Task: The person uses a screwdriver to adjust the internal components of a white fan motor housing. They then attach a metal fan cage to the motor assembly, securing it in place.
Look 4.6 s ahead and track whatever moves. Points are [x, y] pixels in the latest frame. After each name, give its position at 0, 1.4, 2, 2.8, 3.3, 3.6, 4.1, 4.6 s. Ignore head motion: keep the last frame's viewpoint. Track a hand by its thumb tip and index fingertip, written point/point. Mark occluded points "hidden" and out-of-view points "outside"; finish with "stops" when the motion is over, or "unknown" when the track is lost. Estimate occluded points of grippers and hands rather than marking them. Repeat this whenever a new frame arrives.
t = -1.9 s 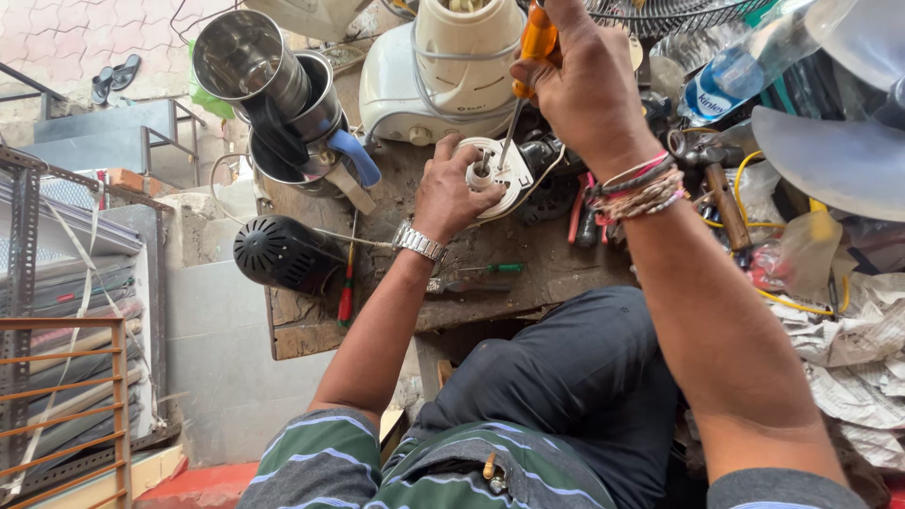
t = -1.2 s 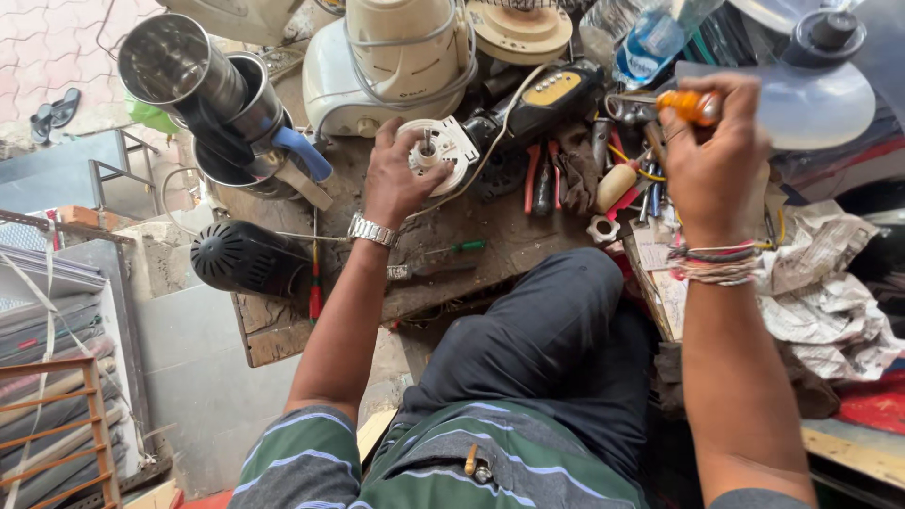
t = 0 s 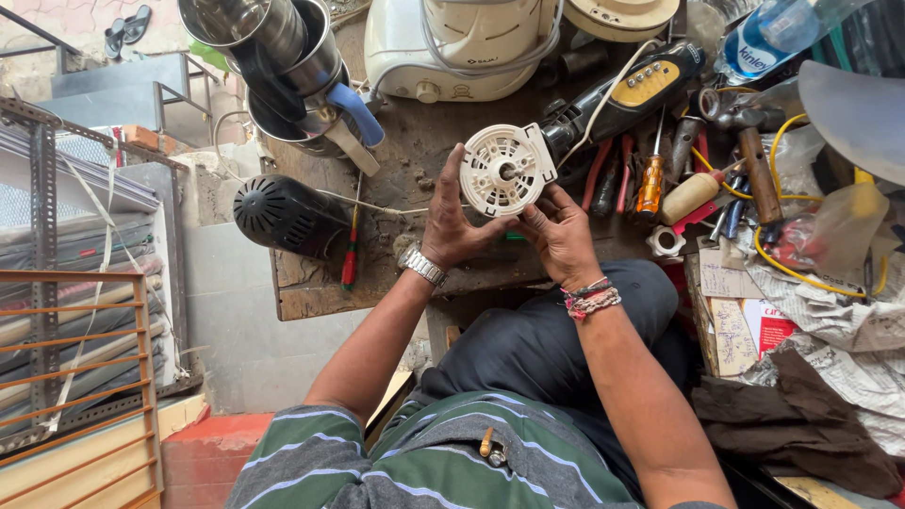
left hand: [510, 222]/[454, 145] [508, 205]/[476, 135] [508, 208]/[476, 134] [509, 209]/[471, 131] [495, 196]/[448, 116] [496, 207]/[450, 123] [499, 208]/[453, 131] [496, 212]/[450, 131]
right hand: [528, 206]/[527, 178] [536, 198]/[538, 175] [535, 199]/[537, 175] [551, 196]/[550, 179] [541, 217]/[537, 207] [548, 221]/[552, 215] [479, 202]/[488, 199] [480, 202]/[490, 186]

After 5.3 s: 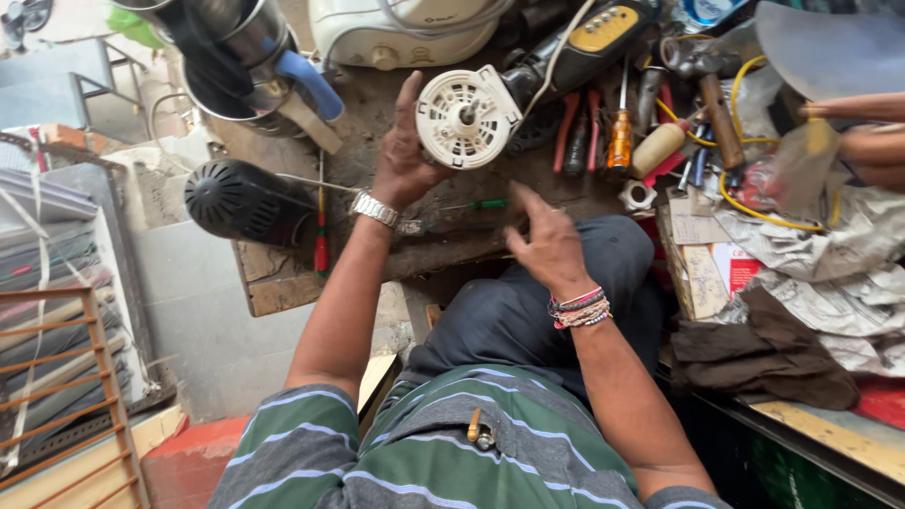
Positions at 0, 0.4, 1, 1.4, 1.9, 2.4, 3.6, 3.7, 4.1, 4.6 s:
orange-handled screwdriver: [622, 122] [622, 122] [622, 122] [622, 122] [622, 122] [622, 122] [622, 122] [622, 122] [619, 116] [667, 93]
round black fan cover: [534, 129] [534, 129] [534, 129] [530, 131] [535, 140] [665, 113] hidden hidden hidden hidden
right hand: [507, 233]/[526, 201] [502, 227]/[515, 203] [525, 160]/[526, 157] [523, 152]/[530, 142] [550, 175]/[551, 168] [683, 160]/[693, 157] unknown

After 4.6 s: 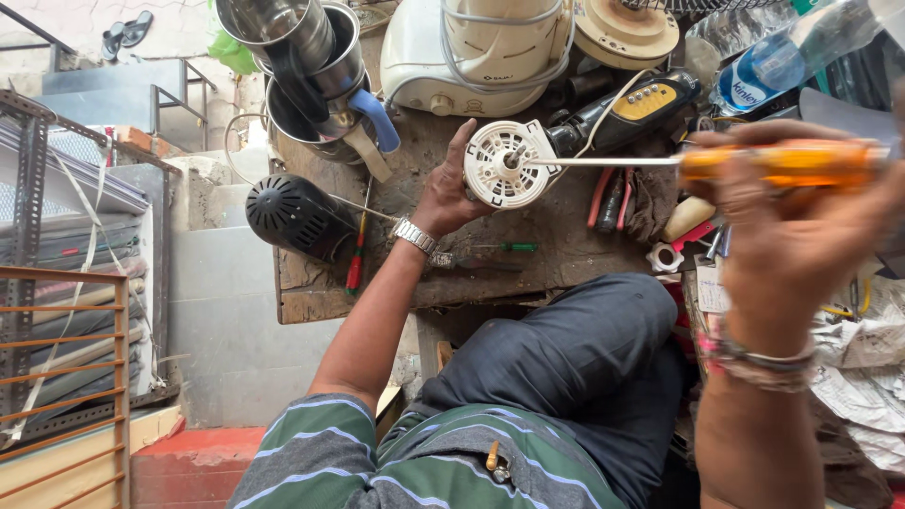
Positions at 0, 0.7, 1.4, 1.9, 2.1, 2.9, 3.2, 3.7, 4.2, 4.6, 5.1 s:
orange-handled screwdriver: [707, 163] [582, 159] [582, 149] [547, 125] [547, 123] [555, 122] [549, 125] [549, 123] [541, 130] [542, 130] [545, 121]
right hand: [729, 153]/[837, 111] [580, 152]/[634, 113] [569, 138]/[620, 91] [526, 133]/[557, 59] [530, 130]/[557, 61] [542, 134]/[567, 64] [534, 135]/[559, 61] [536, 134]/[553, 64] [546, 128]/[552, 68] [526, 135]/[545, 72] [538, 133]/[558, 58]

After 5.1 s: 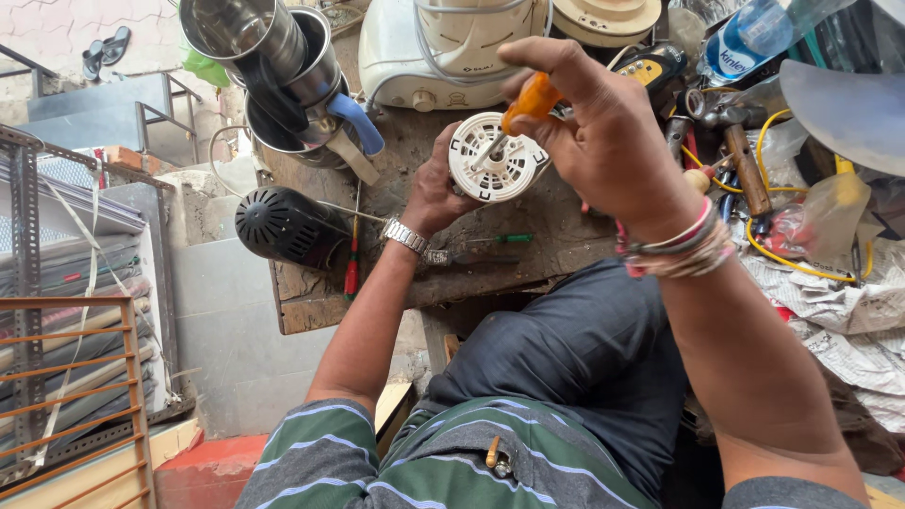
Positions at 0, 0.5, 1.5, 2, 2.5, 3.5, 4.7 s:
right hand: [510, 130]/[521, 50] [508, 136]/[519, 62] [495, 128]/[504, 56] [513, 124]/[508, 56] [488, 123]/[503, 46] [529, 127]/[521, 68] [494, 129]/[534, 73]

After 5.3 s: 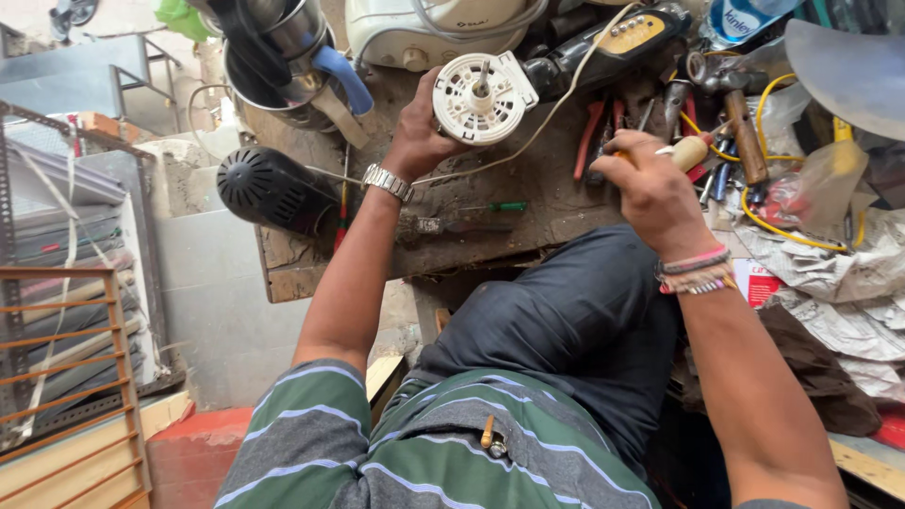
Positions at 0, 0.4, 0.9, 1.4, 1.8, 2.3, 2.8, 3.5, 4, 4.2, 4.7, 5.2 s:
orange-handled screwdriver: [636, 139] [622, 138] [622, 138] [622, 138] [622, 138] [622, 138] [622, 138] [622, 138] [622, 138] [622, 138] [622, 138] [633, 70]
right hand: [624, 173]/[604, 162] [555, 185]/[549, 177] [494, 176]/[491, 172] [504, 173]/[506, 163] [521, 175]/[529, 170] [550, 183]/[552, 173] [532, 169]/[534, 166] [565, 219]/[561, 221] [488, 123]/[488, 107] [498, 119]/[497, 102] [674, 70]/[668, 64] [702, 75]/[691, 68]

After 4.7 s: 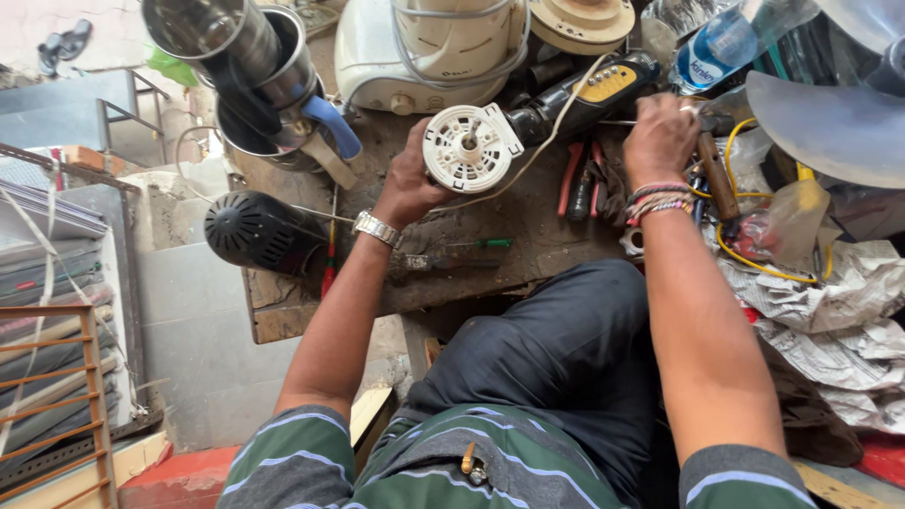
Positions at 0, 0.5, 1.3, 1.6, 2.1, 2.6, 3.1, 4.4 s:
orange-handled screwdriver: [605, 123] [614, 113] [576, 133] [609, 142] [705, 191] [701, 210] [714, 169] [482, 172]
right hand: [648, 113]/[641, 107] [674, 116]/[663, 110] [630, 117]/[622, 121] [672, 120]/[664, 131] [656, 193]/[684, 147] [687, 157]/[706, 131] [688, 146]/[718, 136] [533, 150]/[578, 91]

